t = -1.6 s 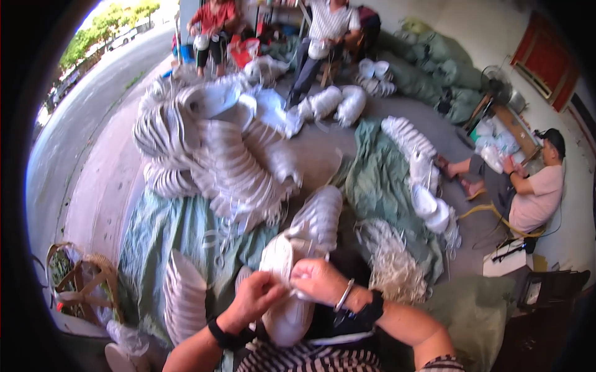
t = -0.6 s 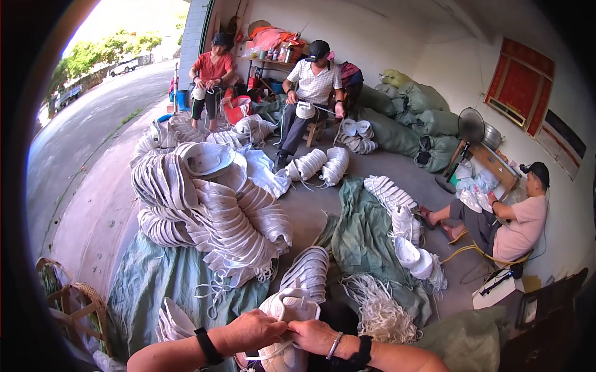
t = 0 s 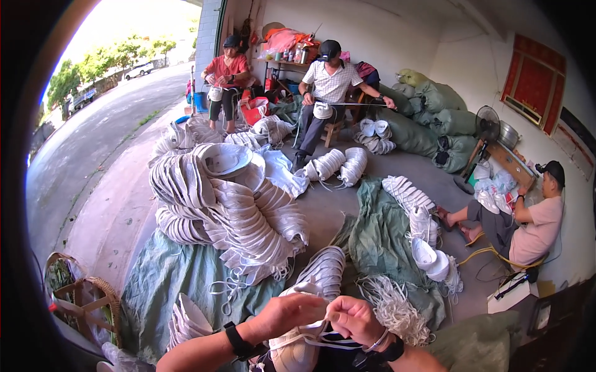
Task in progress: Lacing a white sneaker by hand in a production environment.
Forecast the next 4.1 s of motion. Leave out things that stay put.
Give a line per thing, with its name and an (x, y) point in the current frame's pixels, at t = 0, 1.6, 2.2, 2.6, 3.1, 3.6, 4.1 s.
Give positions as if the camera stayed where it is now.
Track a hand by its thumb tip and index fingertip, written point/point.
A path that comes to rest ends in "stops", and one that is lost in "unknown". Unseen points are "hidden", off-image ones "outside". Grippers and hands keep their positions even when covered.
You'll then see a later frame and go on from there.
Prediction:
left hand: (312, 318)/(315, 309) (267, 340)/(276, 331) (292, 328)/(289, 322) (280, 332)/(274, 331) (263, 302)/(262, 298) (201, 274)/(200, 270) (221, 329)/(225, 327)
right hand: (332, 314)/(330, 316) (339, 321)/(336, 322) (377, 303)/(378, 303) (342, 326)/(344, 328) (325, 337)/(324, 338) (338, 322)/(335, 323) (391, 336)/(389, 335)

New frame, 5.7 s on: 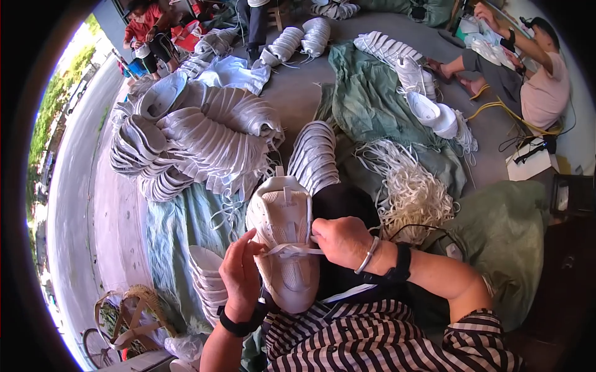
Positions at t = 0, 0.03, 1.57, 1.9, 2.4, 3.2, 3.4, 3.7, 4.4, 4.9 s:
white sneaker: (284, 244) (284, 244) (283, 260) (289, 255) (278, 263) (279, 248) (284, 245) stops
white shoelace: (289, 249) (289, 249) (300, 253) (305, 252) (290, 256) (277, 245) (287, 242) (292, 241) (298, 241) (293, 244)
left hand: (248, 244)/(253, 241) (247, 246)/(252, 241) (281, 238)/(297, 220) (291, 233)/(304, 213) (277, 216)/(282, 218) (179, 210)/(193, 208) (140, 238)/(145, 230) (245, 250)/(250, 235) (278, 253)/(283, 246) (261, 247)/(253, 243)
right hand: (319, 239)/(322, 237) (318, 239)/(321, 237) (323, 239)/(318, 236) (321, 236)/(319, 231) (298, 226)/(294, 224) (417, 152)/(412, 164) (476, 154)/(474, 156) (413, 163)/(410, 168) (364, 193)/(366, 197) (370, 194)/(365, 195)

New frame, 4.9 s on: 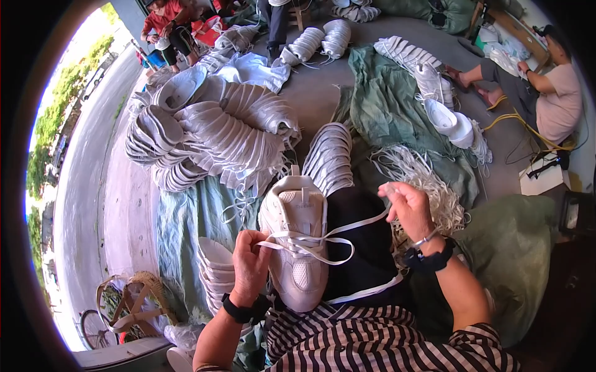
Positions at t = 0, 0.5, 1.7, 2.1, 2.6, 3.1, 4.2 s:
left hand: (271, 244)/(264, 238) (254, 233)/(253, 235) (221, 207)/(223, 205) (173, 215)/(173, 210) (168, 225)/(169, 222) (174, 223)/(176, 222) (260, 231)/(260, 226)
right hand: (383, 199)/(378, 200) (341, 241)/(339, 236) (334, 253)/(332, 251) (313, 239)/(311, 243) (393, 199)/(383, 201) (317, 248)/(321, 244) (396, 216)/(395, 217)

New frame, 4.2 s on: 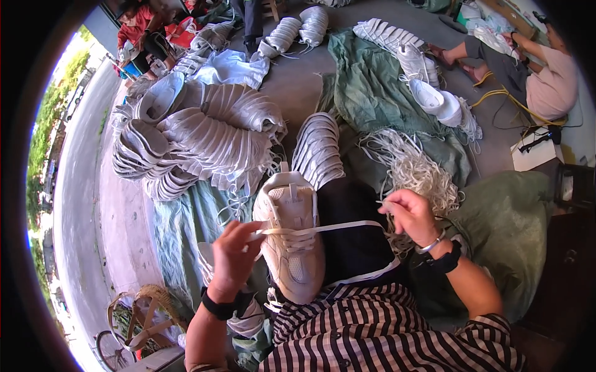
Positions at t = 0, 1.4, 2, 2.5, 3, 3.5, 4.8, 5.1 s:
left hand: (257, 237)/(256, 231) (267, 238)/(265, 237) (267, 241)/(270, 241) (268, 233)/(275, 237) (274, 238)/(281, 241) (271, 234)/(277, 243) (282, 223)/(282, 219) (284, 229)/(282, 224)
right hand: (390, 207)/(388, 207) (328, 228)/(330, 228) (322, 221)/(325, 219) (328, 224)/(326, 223) (320, 227)/(322, 225) (317, 162)/(315, 168) (309, 210)/(303, 217) (313, 205)/(306, 213)

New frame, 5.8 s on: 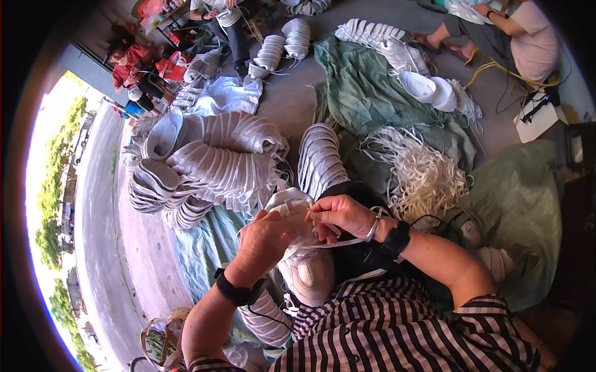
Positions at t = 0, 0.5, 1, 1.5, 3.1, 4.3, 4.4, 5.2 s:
white shoelace: (312, 246) (317, 244) (330, 247) (315, 241) (301, 235) (306, 236) stops
left hand: (285, 236)/(295, 228) (299, 234)/(303, 222) (322, 248)/(322, 245) (291, 234)/(291, 224) (208, 233)/(220, 230) (267, 255)/(265, 248) (267, 254)/(266, 248) (278, 256)/(277, 248)
right hand: (316, 216)/(310, 222) (316, 210)/(308, 212) (310, 219)/(312, 217) (316, 229)/(316, 227) (402, 157)/(391, 161) (331, 219)/(326, 214) stops

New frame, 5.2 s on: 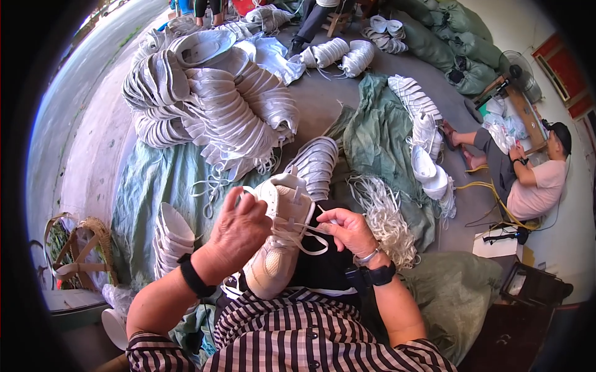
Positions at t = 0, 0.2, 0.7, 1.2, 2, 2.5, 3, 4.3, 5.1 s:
left hand: (258, 235)/(263, 227) (260, 231)/(264, 226) (267, 227)/(270, 213) (254, 225)/(249, 224) (235, 195)/(239, 194) (169, 164)/(173, 161) (209, 206)/(213, 204) (262, 221)/(261, 230) (273, 222)/(289, 204)
right hand: (323, 225)/(319, 220) (320, 228)/(316, 223) (362, 235)/(357, 235) (303, 257)/(310, 250) (311, 251)/(305, 250) (321, 223)/(321, 220) (377, 240)/(380, 231) (314, 229)/(313, 226) (310, 228)/(311, 226)

